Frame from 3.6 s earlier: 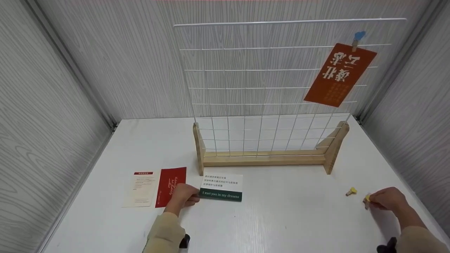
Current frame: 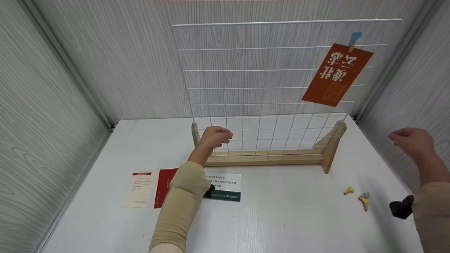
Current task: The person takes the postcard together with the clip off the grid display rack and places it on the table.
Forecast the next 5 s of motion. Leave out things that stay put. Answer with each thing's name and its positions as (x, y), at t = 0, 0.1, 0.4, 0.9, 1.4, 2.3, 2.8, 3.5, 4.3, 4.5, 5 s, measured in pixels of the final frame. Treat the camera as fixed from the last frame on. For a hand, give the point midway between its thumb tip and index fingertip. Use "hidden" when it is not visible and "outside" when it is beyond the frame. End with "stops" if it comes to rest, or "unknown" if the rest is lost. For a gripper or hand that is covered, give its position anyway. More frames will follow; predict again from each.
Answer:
left hand: (229, 130) (230, 129) (236, 122) (254, 114) (266, 107) (286, 105) (292, 102) (300, 97) (304, 93) stops

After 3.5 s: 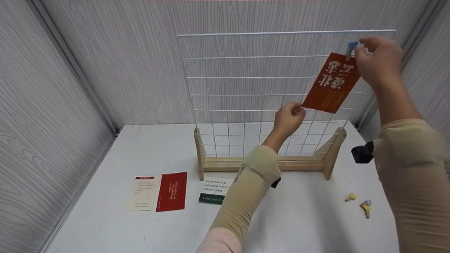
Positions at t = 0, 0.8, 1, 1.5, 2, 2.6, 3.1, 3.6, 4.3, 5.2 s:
orange postcard with white Chinese characters: (335, 82) (336, 83) (336, 83) (335, 83) (336, 83) (335, 86) (333, 89) (327, 92) (320, 98) (312, 107)
wooden clip with blue top: (351, 50) (350, 50) (349, 50) (349, 50) (349, 50) (353, 49) (358, 49) (364, 49) (372, 56) (374, 67)
left hand: (300, 104) (303, 100) (305, 101) (305, 102) (306, 102) (305, 103) (303, 105) (298, 107) (293, 112) (285, 120)
right hand: (355, 39) (348, 40) (349, 37) (345, 39) (347, 38) (349, 37) unknown

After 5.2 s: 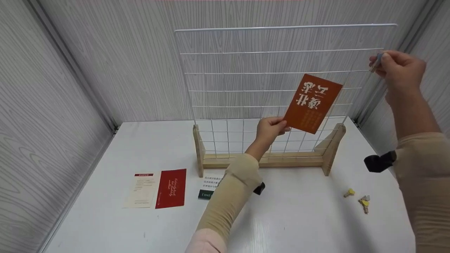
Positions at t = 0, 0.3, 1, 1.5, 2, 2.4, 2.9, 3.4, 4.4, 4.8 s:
orange postcard with white Chinese characters: (312, 103) (310, 105) (299, 117) (293, 126) (289, 134) (282, 143) (281, 156) (277, 164) (271, 182) (266, 185)
wooden clip with blue top: (376, 62) (377, 66) (376, 82) (375, 95) (374, 108) (377, 120) (384, 133) (384, 155) (383, 185) (382, 194)
left hand: (285, 117) (282, 119) (275, 129) (270, 138) (266, 147) (260, 154) (260, 166) (259, 173) (255, 190) (252, 194)
right hand: (374, 52) (376, 55) (375, 74) (374, 86) (372, 99) (374, 111) (384, 125) (384, 148) (379, 177) (377, 186)

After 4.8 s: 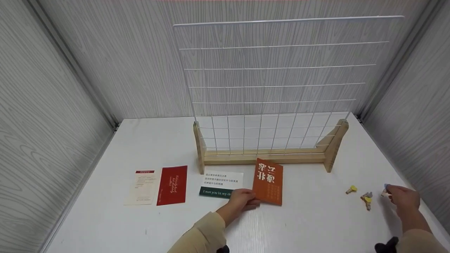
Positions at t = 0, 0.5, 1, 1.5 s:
wooden clip with blue top: (385, 190) (381, 197) (379, 199) (376, 201)

